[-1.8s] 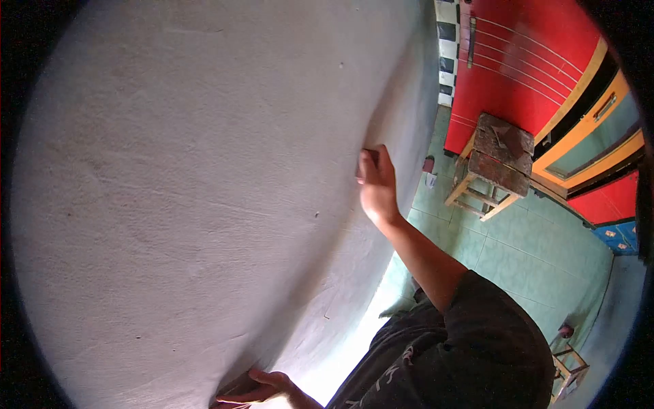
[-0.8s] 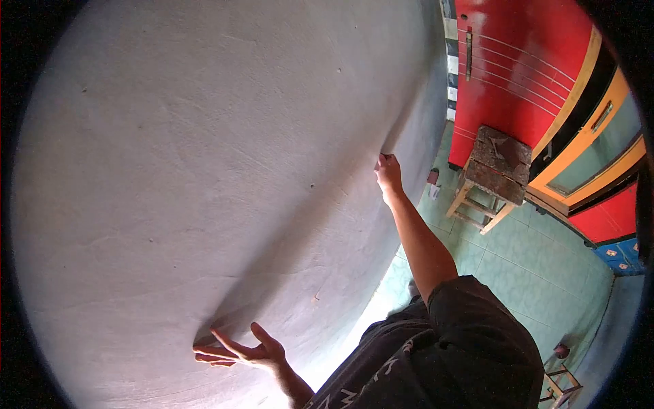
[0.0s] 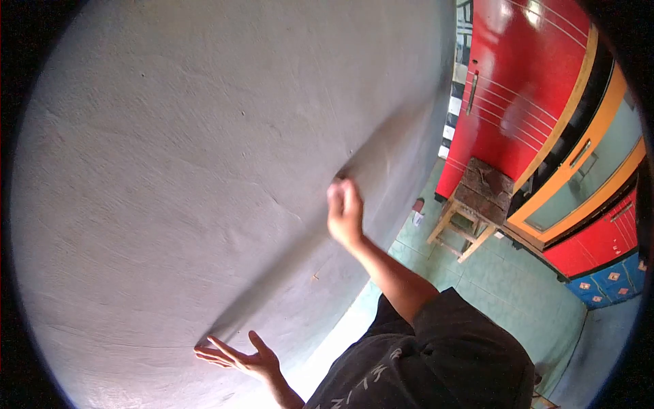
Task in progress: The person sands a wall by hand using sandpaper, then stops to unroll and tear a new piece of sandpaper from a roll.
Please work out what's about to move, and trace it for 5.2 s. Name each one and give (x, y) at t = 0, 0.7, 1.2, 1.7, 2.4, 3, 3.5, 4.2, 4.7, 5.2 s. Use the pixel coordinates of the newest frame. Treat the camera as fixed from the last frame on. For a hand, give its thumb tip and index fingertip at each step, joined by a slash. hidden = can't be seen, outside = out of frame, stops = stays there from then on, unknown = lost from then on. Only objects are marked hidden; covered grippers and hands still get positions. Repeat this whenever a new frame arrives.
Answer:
folded brown sandpaper piece: (338, 183) (395, 88) (420, 59) (427, 72) (410, 51) (404, 54) (329, 152) (283, 225) (367, 102) (395, 59)
left hand: (247, 330)/(210, 336) (322, 215)/(280, 223) (340, 189)/(316, 182) (352, 166)/(331, 157) (350, 165)/(319, 165) (316, 204)/(279, 214) (243, 317)/(207, 336) unknown
right hand: (330, 191)/(334, 193) (390, 93)/(393, 96) (416, 63)/(417, 64) (423, 74)/(422, 75) (404, 56)/(405, 59) (397, 57)/(396, 58) (319, 167)/(331, 168) (281, 249)/(287, 249) (352, 113)/(354, 116) (389, 65)/(393, 65)

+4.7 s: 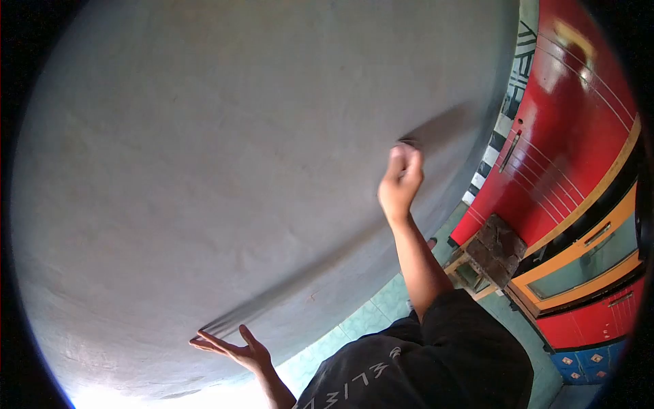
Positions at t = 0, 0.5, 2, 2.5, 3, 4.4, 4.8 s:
folded brown sandpaper piece: (407, 147) (444, 107) (422, 116) (362, 171) (292, 235) (435, 147) (457, 123)
right hand: (389, 155)/(390, 158) (437, 112)/(441, 113) (408, 126)/(411, 127) (344, 182)/(347, 186) (284, 245)/(292, 246) (429, 152)/(430, 154) (453, 129)/(453, 129)

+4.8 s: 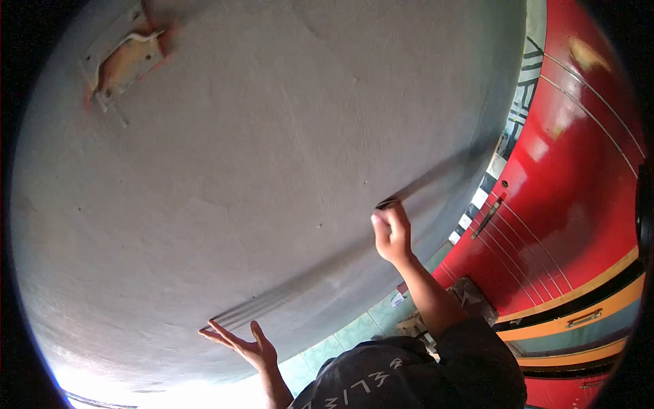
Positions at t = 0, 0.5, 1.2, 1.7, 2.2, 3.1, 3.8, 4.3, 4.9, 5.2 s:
folded brown sandpaper piece: (385, 206) (442, 149) (426, 149) (328, 206) (253, 259) (214, 286) (237, 260) (327, 199) (445, 125) (441, 121)
left hand: (249, 321)/(209, 322) (255, 313)/(214, 317) (269, 311)/(227, 311) (226, 333)/(190, 332) (187, 348)/(156, 348) (180, 364)/(156, 355) (180, 363)/(160, 352) (215, 346)/(187, 334) (293, 302)/(251, 294) (294, 293)/(253, 289)
right hand: (376, 215)/(378, 215) (434, 144)/(431, 148) (412, 150)/(413, 152) (316, 219)/(319, 221) (245, 266)/(246, 261) (199, 284)/(211, 289) (220, 262)/(226, 269) (307, 212)/(319, 214) (435, 125)/(436, 132) (431, 128)/(434, 133)

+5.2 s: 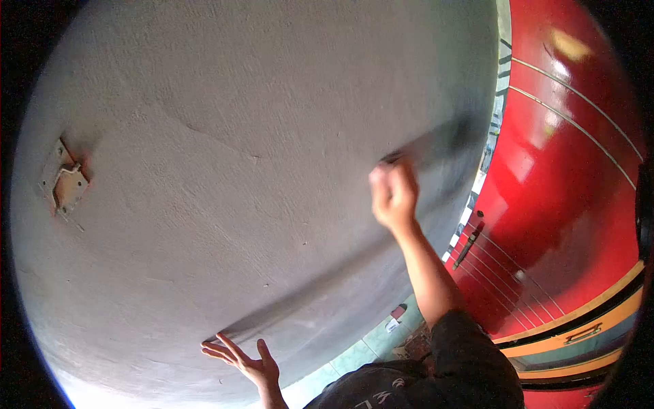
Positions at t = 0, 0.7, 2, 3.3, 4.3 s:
folded brown sandpaper piece: (388, 164) (317, 208) (166, 348) (243, 292) (349, 192)
left hand: (258, 337)/(218, 334) (264, 344)/(225, 335) (155, 386)/(131, 382) (172, 378)/(143, 374) unknown
right hand: (378, 173)/(382, 177) (297, 225)/(306, 229) (167, 356)/(170, 360) (232, 295)/(239, 299) (334, 210)/(343, 210)

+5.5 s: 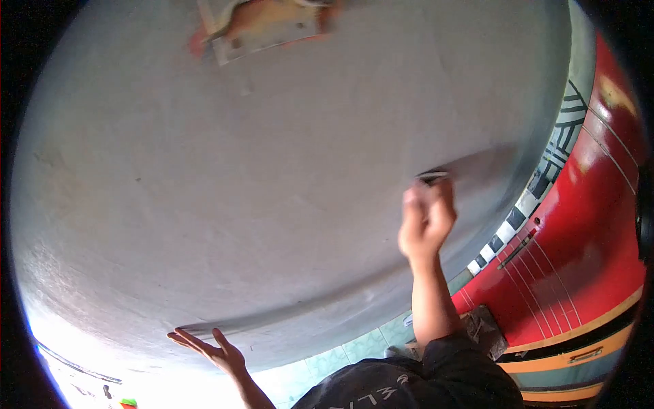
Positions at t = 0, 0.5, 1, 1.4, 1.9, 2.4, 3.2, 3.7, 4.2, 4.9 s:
folded brown sandpaper piece: (431, 182) (340, 235) (250, 292) (229, 283) (236, 279) (385, 201) (467, 142) (494, 116) (425, 163) (390, 179)
left hand: (212, 328)/(175, 328) (200, 337)/(162, 334) (204, 336)/(167, 335) (204, 340)/(170, 336) (200, 339)/(166, 334) (263, 317)/(214, 315) (315, 297)/(266, 296) (294, 298)/(245, 300) (201, 326)/(163, 327) (207, 334)/(170, 330)
right hand: (407, 192)/(410, 200) (315, 248)/(320, 249) (241, 305)/(249, 316) (223, 299)/(236, 304) (240, 286)/(248, 297) (378, 217)/(385, 222) (471, 145)/(470, 148) (480, 118)/(478, 128) (392, 177)/(391, 189) (366, 181)/(361, 196)

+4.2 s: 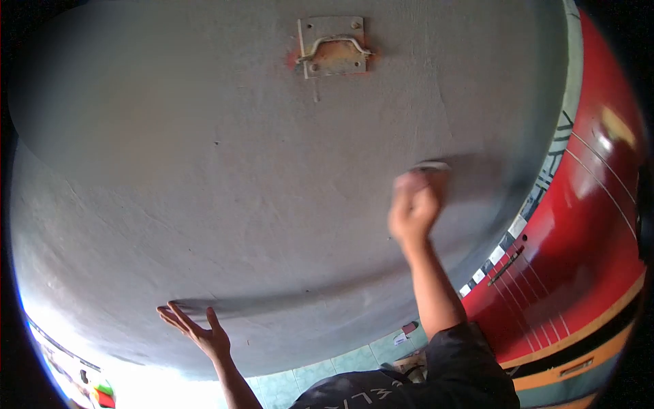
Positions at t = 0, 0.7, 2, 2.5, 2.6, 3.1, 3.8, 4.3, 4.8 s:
folded brown sandpaper piece: (427, 171) (401, 177) (492, 133) (448, 167) (473, 147) (454, 132) (384, 174) (291, 209) (286, 231)
left hand: (208, 307)/(170, 302) (211, 318)/(175, 308) (314, 288)/(273, 278) (361, 258)/(327, 248) (360, 259)/(325, 247) unknown
right hand: (401, 181)/(399, 191) (382, 178)/(377, 190) (483, 131)/(479, 145) (441, 179)/(452, 188) (464, 158)/(467, 168) (419, 149)/(435, 176) (367, 170)/(361, 196) (264, 218)/(277, 228) (286, 236)/(303, 249)

